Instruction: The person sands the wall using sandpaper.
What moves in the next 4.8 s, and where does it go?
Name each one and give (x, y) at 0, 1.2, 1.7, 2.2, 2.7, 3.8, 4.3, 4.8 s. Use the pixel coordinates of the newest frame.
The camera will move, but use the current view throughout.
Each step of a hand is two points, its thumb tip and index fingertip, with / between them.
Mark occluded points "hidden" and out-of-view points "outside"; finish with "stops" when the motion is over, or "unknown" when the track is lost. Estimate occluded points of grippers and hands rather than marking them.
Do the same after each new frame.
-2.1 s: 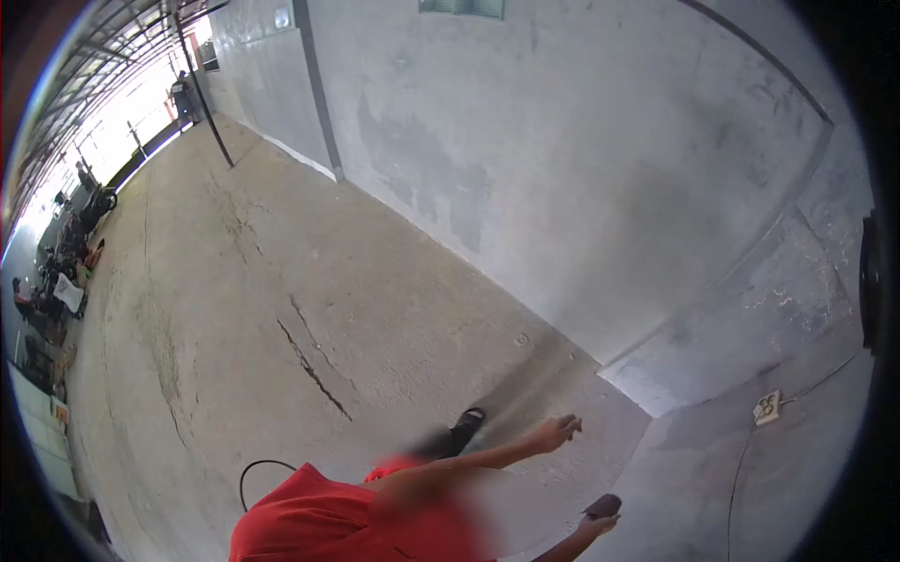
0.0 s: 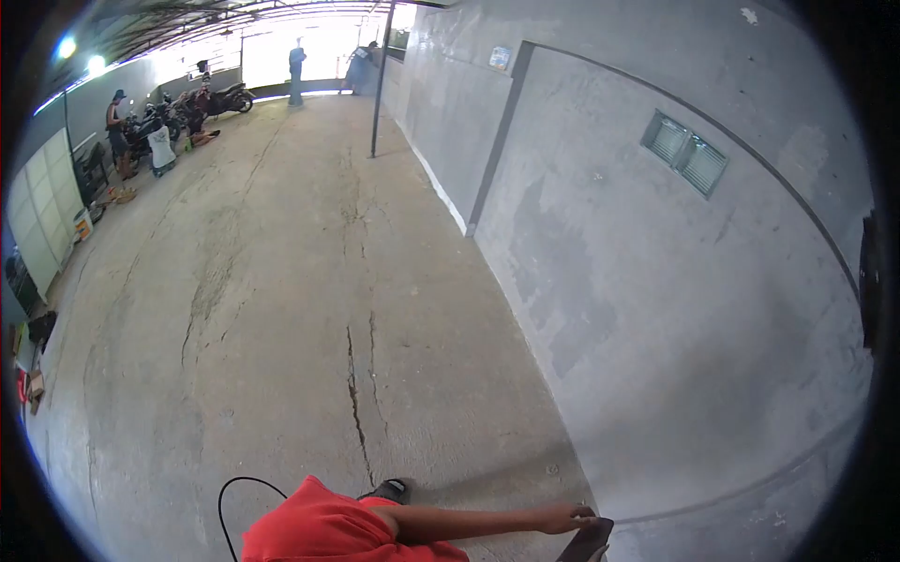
folded sandpaper sheet: (588, 541) (579, 551) outside outside outside (757, 546) (758, 553) (757, 561)
left hand: (594, 519)/(592, 518) (582, 525)/(580, 527) (627, 556)/(629, 554) (675, 517)/(670, 519) (745, 483)/(741, 488) (781, 469)/(775, 469) (761, 469)/(769, 454) (774, 479)/(771, 471)
right hand: (606, 541)/(598, 523) outside/(583, 553) outside outside outside (762, 546)/(757, 554) (761, 550)/(758, 559) (760, 557)/outside

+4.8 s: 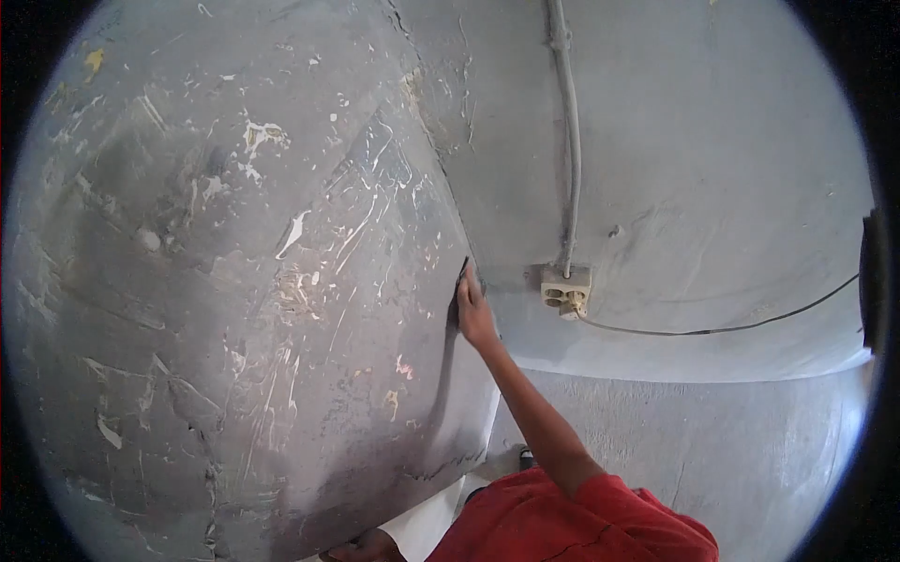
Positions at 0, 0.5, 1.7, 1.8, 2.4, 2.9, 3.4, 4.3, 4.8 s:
folded sandpaper sheet: (464, 285) (468, 291) (454, 375) (454, 350) (468, 306) (468, 299) (459, 288) (450, 271) (392, 317)
left hand: (342, 513)/(337, 531) (340, 513)/(330, 528) (327, 536)/(329, 532) (326, 539)/(321, 530) (339, 524)/(325, 526) (343, 537)/(330, 532) (339, 543)/(344, 530) (396, 543)/(361, 542) (403, 503)/(367, 528)
right hand: (459, 294)/(467, 275) (463, 292)/(471, 274) (445, 371)/(453, 343) (451, 349)/(458, 324) (465, 309)/(469, 297) (464, 303)/(469, 287) (448, 295)/(457, 277) (435, 288)/(445, 257) (395, 379)/(370, 351)

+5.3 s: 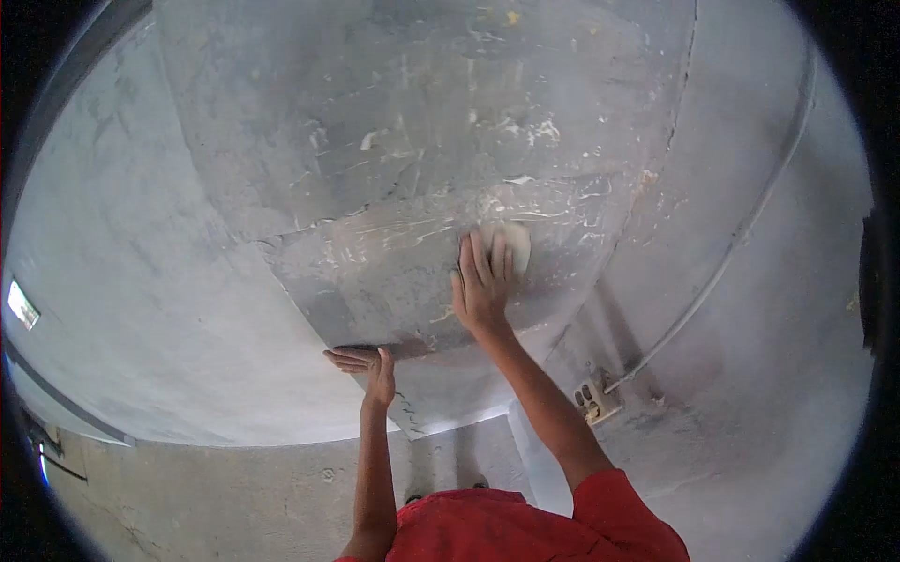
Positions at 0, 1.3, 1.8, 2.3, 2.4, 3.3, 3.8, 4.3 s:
folded sandpaper sheet: (499, 250) (529, 274) (564, 251) (575, 253) (574, 261) (599, 243) (502, 258) (455, 294)
left hand: (380, 347)/(335, 347) (354, 389)/(318, 366) (364, 389)/(324, 371) (378, 389)/(337, 378) (382, 388)/(340, 377) (361, 404)/(329, 394) (382, 411)/(352, 396) (352, 416)/(325, 401)
right hand: (452, 282)/(460, 249) (497, 298)/(500, 271) (527, 281)/(538, 254) (539, 277)/(550, 250) (538, 285)/(549, 258) (568, 275)/(576, 246) (453, 286)/(470, 249) (413, 316)/(422, 283)

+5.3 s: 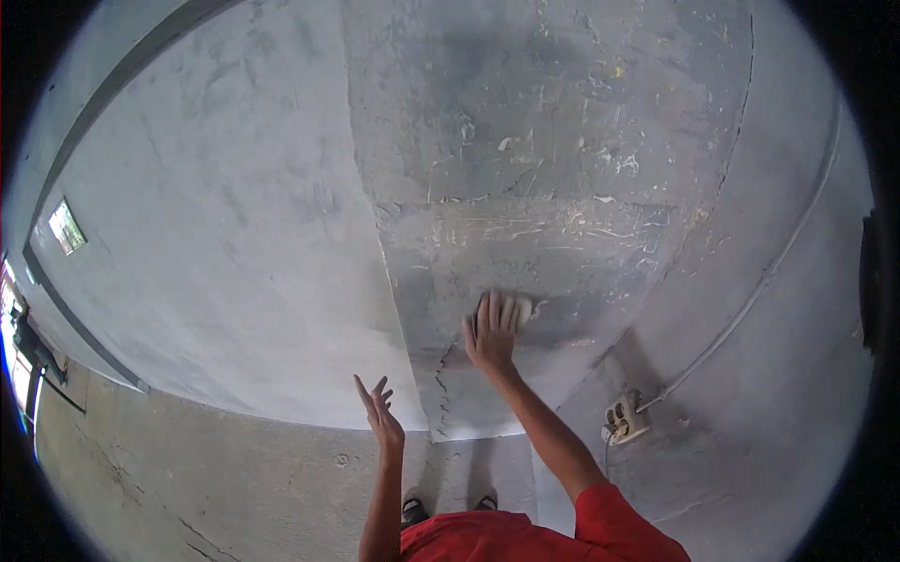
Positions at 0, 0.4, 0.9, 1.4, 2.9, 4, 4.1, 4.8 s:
folded sandpaper sheet: (506, 311) (471, 336) (433, 341) (423, 347) (414, 313) (413, 300) (409, 291) (447, 352)
left hand: (375, 392)/(356, 377) (382, 389)/(367, 371) (377, 383)/(366, 364) (378, 387)/(368, 368) (448, 322)/(420, 299) (452, 309)/(422, 287) (448, 305)/(419, 282) (461, 363)/(447, 338)
right hand: (467, 322)/(482, 298) (437, 346)/(450, 321) (403, 353)/(404, 328) (399, 361)/(398, 336) (513, 396)/(521, 378) (589, 319)/(594, 298) (579, 330)/(582, 310) (552, 362)/(546, 348)

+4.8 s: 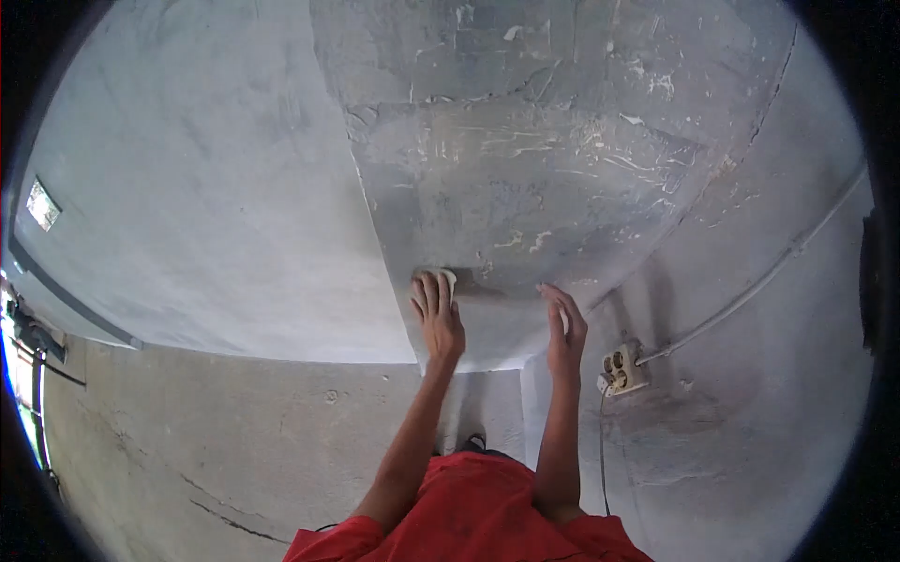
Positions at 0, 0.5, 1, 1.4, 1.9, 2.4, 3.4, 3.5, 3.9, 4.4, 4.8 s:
folded sandpaper sheet: (436, 285) (428, 282) (432, 278) (430, 292) (418, 281) (446, 289) (506, 282) (535, 226) (537, 266) (563, 253) (530, 294)
left hand: (451, 298)/(436, 269) (448, 290)/(432, 262) (452, 290)/(438, 262) (447, 297)/(433, 274) (438, 288)/(418, 266) (455, 293)/(445, 266) (505, 292)/(523, 267) (526, 255)/(545, 224) (527, 284)/(550, 260) (552, 274)/(575, 252) (528, 311)/(548, 292)
right hand: (555, 304)/(549, 287) (512, 330)/(515, 308) (534, 364)/(526, 345) (538, 367)/(531, 348) (529, 357)/(527, 329) (534, 351)/(533, 322) (560, 343)/(567, 309) (564, 335)/(572, 301) (578, 340)/(586, 308) (582, 347)/(593, 315) (592, 357)/(605, 326)

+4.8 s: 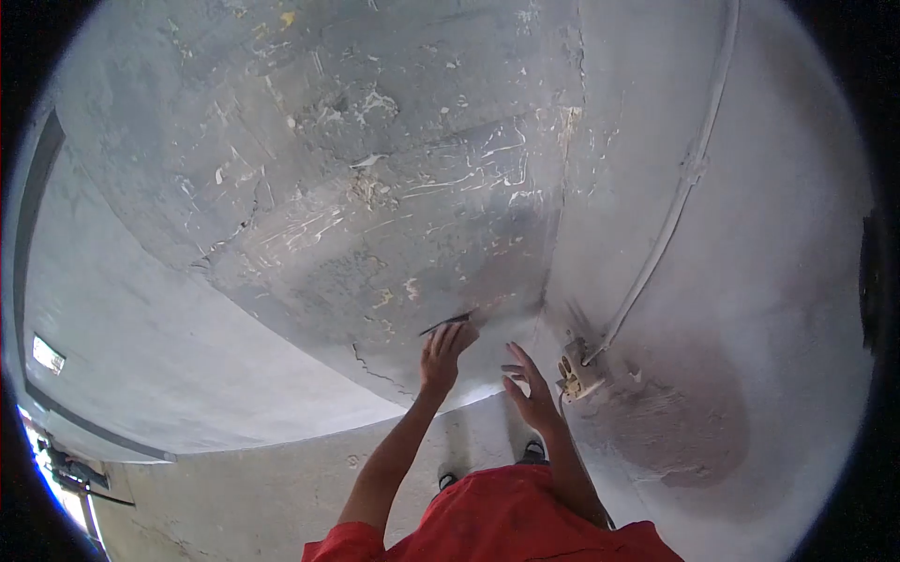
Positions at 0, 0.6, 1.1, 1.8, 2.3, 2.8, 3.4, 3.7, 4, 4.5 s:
folded sandpaper sheet: (447, 330) (512, 234) (523, 241) (504, 299) (282, 303) (345, 355) (355, 346) (354, 347) (287, 296) (279, 297)
left hand: (453, 346)/(464, 323) (498, 279)/(516, 245) (515, 274)/(533, 244) (492, 317)/(509, 296) (311, 309)/(275, 294) (357, 357)/(353, 336) (366, 347)/(362, 324) (367, 348)/(361, 329) (313, 305)/(292, 282) (308, 300)/(288, 278)
right hand: (504, 381)/(513, 345) (514, 382)/(526, 342) (537, 378)/(551, 338) (525, 387)/(536, 350) (483, 388)/(485, 355) (474, 403)/(472, 374) (470, 404)/(470, 373) (465, 397)/(463, 367) (469, 404)/(469, 375) (473, 403)/(473, 373)

